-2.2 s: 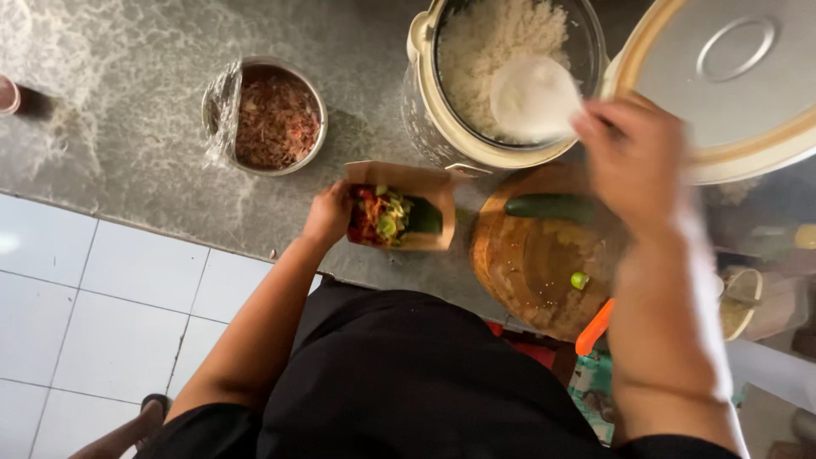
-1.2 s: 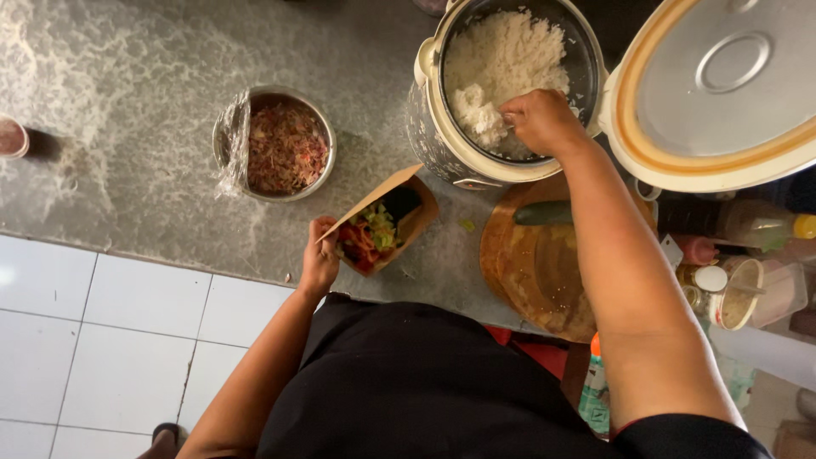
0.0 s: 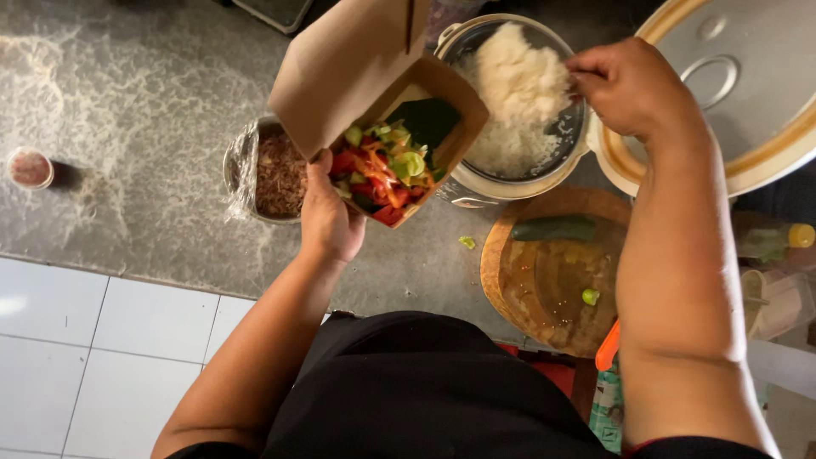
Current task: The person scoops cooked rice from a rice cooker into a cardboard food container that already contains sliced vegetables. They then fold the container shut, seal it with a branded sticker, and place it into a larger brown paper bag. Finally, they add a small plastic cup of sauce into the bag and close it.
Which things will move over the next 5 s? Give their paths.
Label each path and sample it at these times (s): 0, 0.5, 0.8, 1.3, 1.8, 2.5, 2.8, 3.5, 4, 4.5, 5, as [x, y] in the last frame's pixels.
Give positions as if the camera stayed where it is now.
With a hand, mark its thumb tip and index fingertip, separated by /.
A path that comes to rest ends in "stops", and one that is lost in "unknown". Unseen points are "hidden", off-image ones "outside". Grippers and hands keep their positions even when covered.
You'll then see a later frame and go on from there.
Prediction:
brown cardboard food box: [386, 134] [401, 147] [403, 146] [320, 172] [317, 169] [343, 157] [373, 157] [393, 157] [384, 156] [330, 167] [327, 175]
white plastic rice paddle: [555, 79] [488, 117] [507, 103] [507, 93] [489, 124] [522, 122] [566, 91] [454, 123] [460, 133] [518, 127] [492, 158]
left hand: [319, 152]/[342, 140] [366, 181]/[390, 148] [356, 189]/[381, 154] [278, 223]/[298, 177] [278, 220]/[295, 177] [295, 206]/[324, 167] [319, 195]/[344, 159] [342, 204]/[376, 164] [326, 202]/[371, 162] [262, 228]/[311, 165] [263, 234]/[299, 171]
right hand: [570, 83]/[560, 73] [508, 123]/[512, 116] [544, 107]/[542, 96] [527, 98]/[523, 100] [499, 123]/[500, 124] [538, 118]/[538, 114] [583, 92]/[581, 90] [505, 160]/[487, 117] [496, 162]/[486, 134] [538, 131]/[530, 124] [513, 160]/[501, 151]

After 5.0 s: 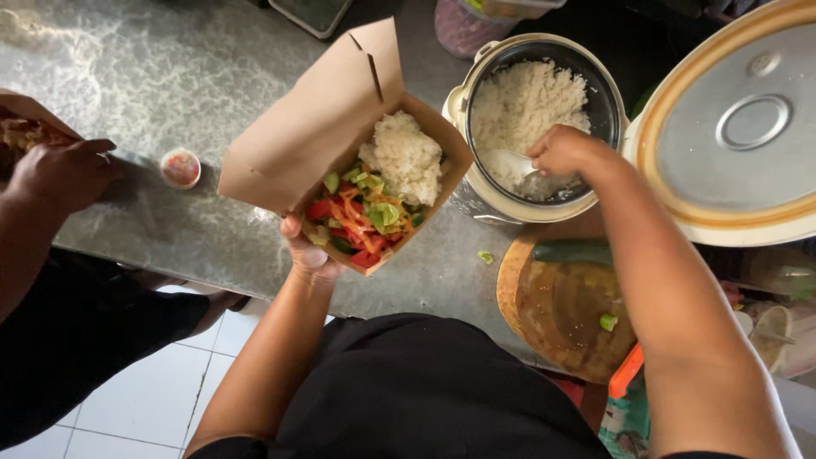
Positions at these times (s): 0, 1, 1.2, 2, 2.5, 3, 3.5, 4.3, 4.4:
brown cardboard food box: [357, 168] [232, 188] [233, 188] [416, 249] [404, 237] stops
white plastic rice paddle: [518, 164] [519, 145] [522, 146] [540, 133] [540, 133] [518, 107] [571, 110] outside outside
white hinged rice cooker lid: [739, 125] [739, 125] [739, 125] [739, 125] [739, 125] [739, 125] [739, 125] [714, 89] [716, 78]
left hand: [292, 221]/[330, 163] [133, 232]/[203, 188] [131, 232]/[198, 190] [355, 237]/[384, 243] [376, 199]/[379, 180] [377, 211]/[387, 201] [370, 206]/[380, 199] [456, 23]/outside [464, 13]/outside
right hand: [538, 168]/[527, 158] [542, 154]/[531, 138] [550, 146]/[546, 123] [458, 234]/[463, 238] [466, 226]/[461, 208] [541, 122]/[542, 113] [585, 152]/[587, 141] [741, 141]/[802, 121] [724, 134]/[796, 113]

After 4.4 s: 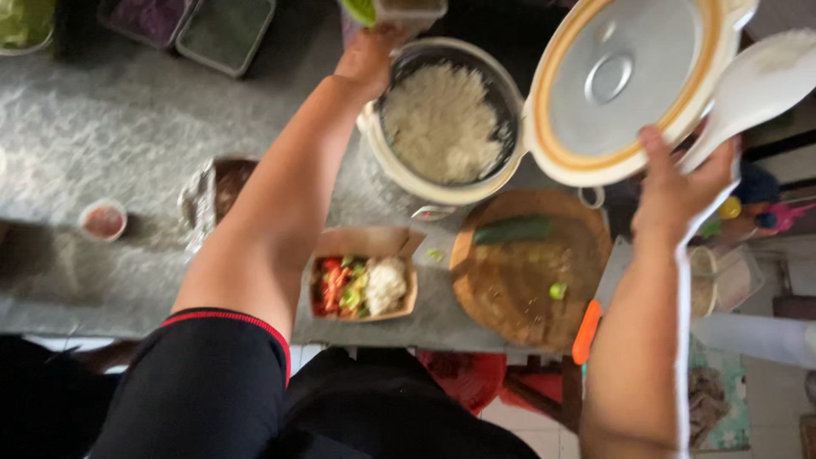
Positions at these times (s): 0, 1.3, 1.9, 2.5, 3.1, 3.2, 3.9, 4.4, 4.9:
white plastic rice paddle: [746, 96] [422, 148] hidden hidden hidden hidden hidden hidden hidden
white hinged rice cooker lid: [627, 84] [464, 87] [445, 120] [454, 199] stops
left hand: [389, 50]/[409, 26] [323, 47]/[325, 44] [325, 176]/[335, 169] [499, 366]/[505, 371] [553, 423]/[543, 419] [560, 430]/[551, 420] [517, 431]/[521, 408] [343, 255]/[356, 230] [338, 253]/[363, 246]
right hand: [647, 135]/[709, 107] [430, 179]/[454, 142] [464, 114]/[478, 69] [519, 393]/[521, 374] [541, 454]/[541, 450] [545, 446]/[546, 439] [525, 421]/[526, 412] [429, 256]/[424, 235] [421, 253]/[415, 246]

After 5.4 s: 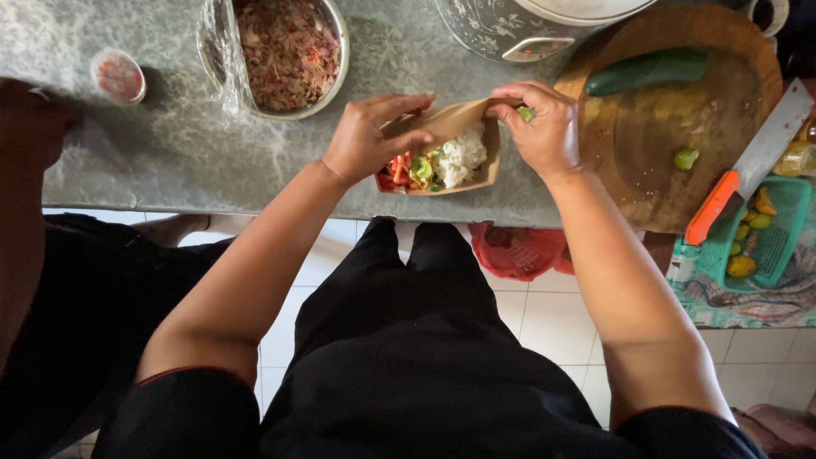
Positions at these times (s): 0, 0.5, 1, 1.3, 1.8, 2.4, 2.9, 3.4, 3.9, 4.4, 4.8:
left hand: [428, 140]/[428, 98] [416, 122]/[436, 94] [403, 101]/[412, 76] [407, 125]/[372, 65] [372, 139]/[379, 84] [372, 167]/[399, 149] [373, 169]/[401, 153] [387, 173]/[377, 164] [386, 141]/[383, 147] [385, 154]/[383, 159] [390, 180]/[379, 162]
right hand: [492, 107]/[497, 92] [489, 102]/[497, 94] [492, 101]/[503, 77] [480, 115]/[509, 98] [509, 133]/[502, 108] [512, 160]/[500, 136] [504, 173]/[502, 159] [505, 173]/[503, 159] [496, 174]/[490, 160] [497, 178]/[492, 167] [498, 174]/[496, 163]

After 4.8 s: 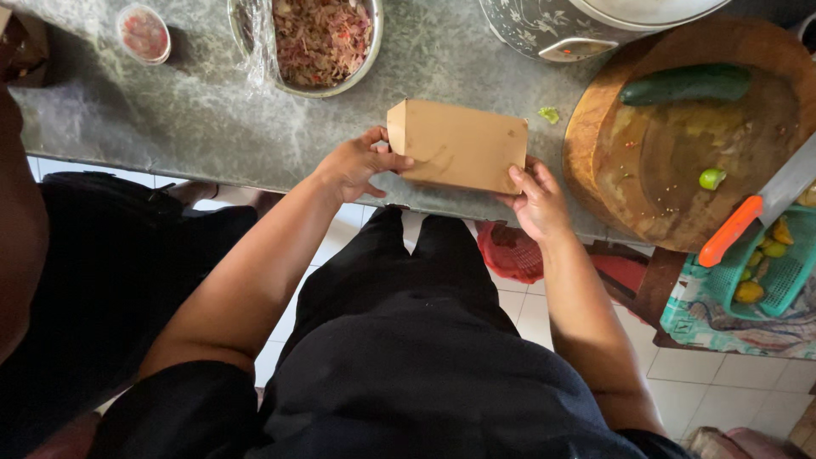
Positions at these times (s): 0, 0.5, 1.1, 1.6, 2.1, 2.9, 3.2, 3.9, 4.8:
left hand: [406, 164]/[396, 143] [402, 172]/[392, 154] [398, 167]/[389, 149] [410, 142]/[390, 116] [407, 136]/[390, 137] [408, 152]/[395, 142] [405, 152]/[391, 143] [403, 147]/[391, 100] [408, 122]/[393, 86]
right hand: [515, 170]/[514, 157] [518, 170]/[515, 152] [498, 178]/[524, 138] [512, 143]/[520, 126] [510, 142]/[519, 124] [510, 143]/[519, 124] [509, 144]/[518, 125] [509, 152]/[523, 127] [427, 183]/[430, 146]

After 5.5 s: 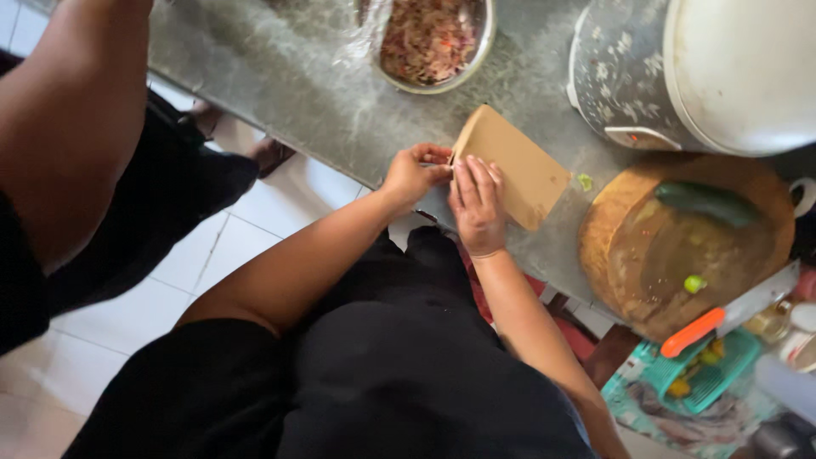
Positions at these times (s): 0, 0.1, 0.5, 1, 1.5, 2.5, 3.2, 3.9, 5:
left hand: [449, 167]/[450, 155] [452, 168]/[450, 156] [451, 158]/[455, 152] [459, 156]/[452, 147] [465, 189]/[480, 148] [461, 176]/[490, 166] [448, 161]/[483, 155] [453, 164]/[490, 158] [454, 169]/[491, 148]
right hand: [455, 183]/[457, 162] [453, 184]/[457, 162] [450, 186]/[450, 163] [483, 206]/[492, 184] [492, 209]/[500, 191] [524, 209]/[538, 204] [525, 207]/[526, 198] [527, 202]/[529, 193] [503, 205]/[513, 190]

